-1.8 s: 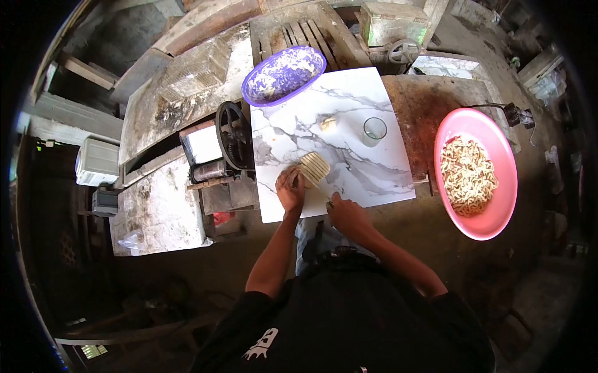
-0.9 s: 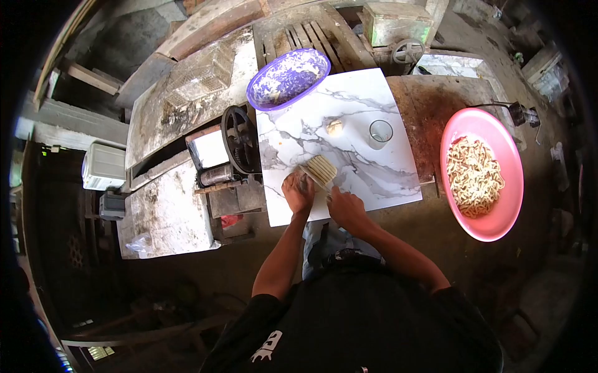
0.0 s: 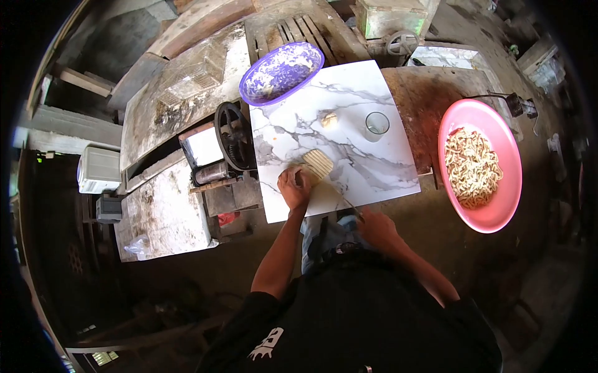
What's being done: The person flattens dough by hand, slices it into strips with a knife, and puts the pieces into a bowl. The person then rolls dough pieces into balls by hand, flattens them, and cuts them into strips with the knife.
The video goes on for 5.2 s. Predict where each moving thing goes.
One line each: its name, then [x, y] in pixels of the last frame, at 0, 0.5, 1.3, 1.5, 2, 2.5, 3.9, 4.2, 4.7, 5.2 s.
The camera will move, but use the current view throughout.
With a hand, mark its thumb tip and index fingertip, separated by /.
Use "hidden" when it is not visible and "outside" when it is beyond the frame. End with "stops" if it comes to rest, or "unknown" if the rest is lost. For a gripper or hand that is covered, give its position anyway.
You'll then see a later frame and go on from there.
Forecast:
metal cleaver: [342, 198] [316, 175] [343, 198] [337, 196] [276, 170] [272, 179] [276, 168] [294, 187] [334, 172] [334, 155]
left hand: [303, 173]/[300, 168] [301, 175]/[298, 170] [302, 173]/[298, 168] [302, 176]/[299, 171] [300, 175]/[297, 172] [300, 176]/[297, 171] [298, 180]/[296, 173] [295, 176]/[291, 170] [296, 175]/[292, 172] [282, 179]/[290, 178]
right hand: [358, 220]/[365, 215] [325, 197]/[331, 192] [354, 221]/[361, 215] [349, 219]/[357, 214] [317, 194]/[326, 190] [326, 205]/[334, 201] [318, 199]/[325, 195] [338, 224]/[346, 221] [365, 201]/[371, 207] [360, 181]/[369, 166]

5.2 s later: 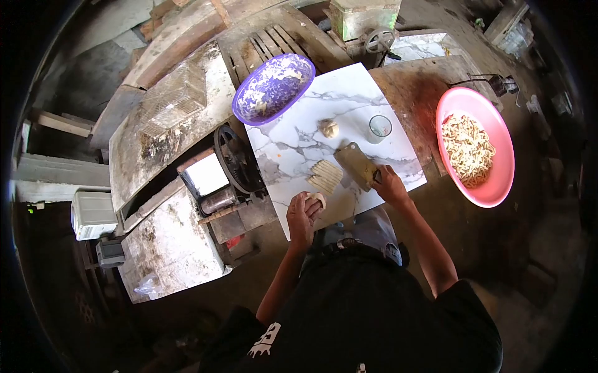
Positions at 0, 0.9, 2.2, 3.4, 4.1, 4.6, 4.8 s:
left hand: [301, 196]/[307, 193] [347, 200]/[352, 195] [309, 185]/[302, 183] [324, 189]/[323, 191] [442, 167]/[440, 164] [464, 155]/[459, 148] [465, 156]/[461, 147]
right hand: [371, 183]/[377, 168] [360, 200]/[360, 193] [332, 164]/[327, 159] [362, 170]/[354, 167] [458, 166]/[453, 152] [485, 143]/[490, 127] [469, 169]/[462, 156]

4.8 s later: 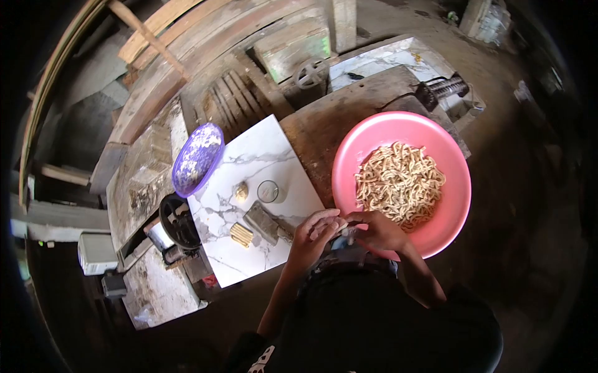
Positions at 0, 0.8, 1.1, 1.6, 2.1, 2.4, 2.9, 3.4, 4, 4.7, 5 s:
left hand: [333, 224]/[336, 210] [232, 239]/[232, 239] [230, 240]/[230, 241] [232, 238]/[234, 237] [236, 237]/[236, 237] [233, 236]/[235, 234] [226, 239]/[230, 235] [227, 249]/[229, 244] [244, 243]/[252, 240] [311, 217]/[323, 216] [333, 201]/[346, 194]
right hand: [352, 234]/[344, 218] [287, 236]/[285, 227] [240, 236]/[237, 225] [241, 231]/[240, 227] [240, 230]/[242, 226] [240, 231]/[240, 226] [232, 240]/[234, 232] [234, 250]/[241, 248] [367, 197]/[366, 196] [427, 186]/[424, 178] [352, 220]/[355, 202]

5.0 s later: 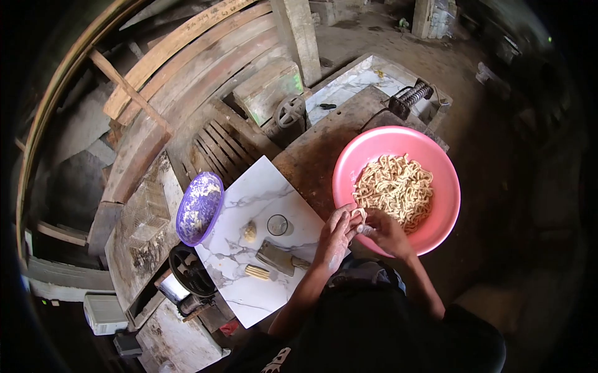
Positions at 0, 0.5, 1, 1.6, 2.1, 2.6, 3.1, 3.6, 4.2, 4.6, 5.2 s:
sliced dough strips: [257, 272] [257, 272] [257, 272] [253, 274] [250, 267] [257, 278] [255, 285] [308, 271] hidden hidden hidden
left hand: [344, 214]/[353, 207] [330, 235]/[325, 227] [245, 274]/[239, 270] [237, 278]/[243, 277] [246, 272]/[246, 270] [250, 280]/[251, 280] [251, 282]/[255, 282] [297, 266]/[306, 259] [272, 260]/[274, 255] [248, 272]/[246, 269] [266, 276]/[266, 271]
right hand: [362, 229]/[361, 213] [415, 205]/[416, 185] [304, 271]/[298, 263] [257, 268]/[254, 265] [250, 270]/[249, 265] [337, 248]/[334, 235] [275, 287]/[265, 270] [377, 233]/[377, 219] [405, 219]/[415, 198] [307, 258]/[308, 247] [274, 282]/[267, 273]

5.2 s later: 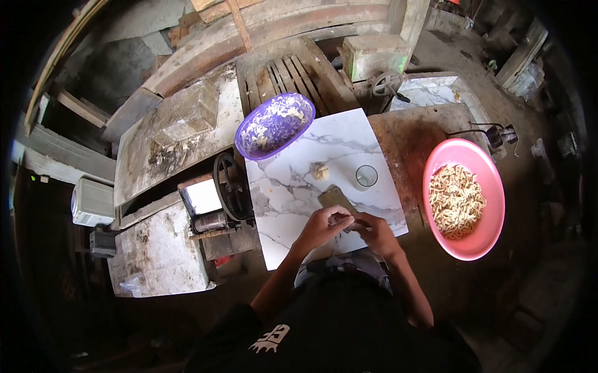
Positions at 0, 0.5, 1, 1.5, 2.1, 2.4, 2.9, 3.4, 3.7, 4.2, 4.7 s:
small dough ball: [320, 172] [321, 170] [308, 208] [290, 247] [303, 255] [310, 259] [323, 267] [361, 290] [379, 273] [347, 261] [337, 256]
left hand: [349, 220]/[347, 215] [327, 177]/[321, 165] [297, 182]/[309, 195] [268, 233]/[300, 223] [257, 237]/[276, 216] [260, 236]/[284, 234] [311, 273]/[309, 247] [348, 301]/[337, 255] [365, 296]/[362, 250] [346, 281]/[328, 234] [325, 265]/[329, 233]
right hand: [353, 230]/[350, 217] [447, 219]/[451, 210] [332, 222]/[330, 205] [282, 242]/[280, 226] [265, 254]/[262, 241] [269, 284]/[268, 254] [323, 281]/[314, 245] [397, 303]/[353, 260] [402, 265]/[370, 231] [369, 261]/[351, 213] [357, 258]/[343, 215]

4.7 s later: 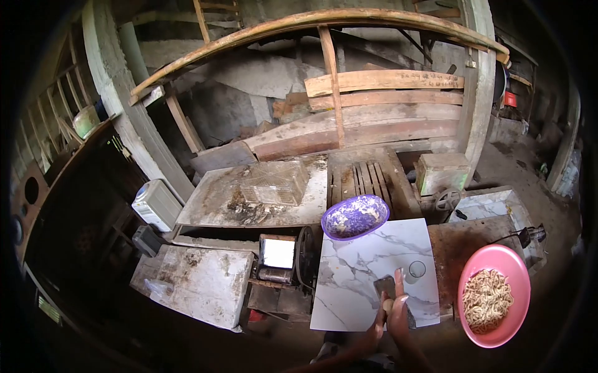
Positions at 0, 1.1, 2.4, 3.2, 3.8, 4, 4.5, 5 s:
small dough ball: [388, 305] hidden [359, 298] [357, 297] [358, 292] [359, 291] [365, 291] [368, 294]
left hand: [378, 310]/[383, 294] [357, 301]/[368, 294] [337, 279]/[354, 267] [345, 275]/[354, 293] [343, 272]/[356, 286] [345, 270]/[355, 285] [350, 277]/[366, 282] [361, 273]/[371, 285]
right hand: [405, 300]/[398, 280] [365, 323]/[368, 303] [361, 302]/[357, 289] [360, 289]/[366, 298] [362, 282]/[367, 287] [362, 279]/[371, 291] [375, 272]/[373, 285] [377, 272]/[373, 269]

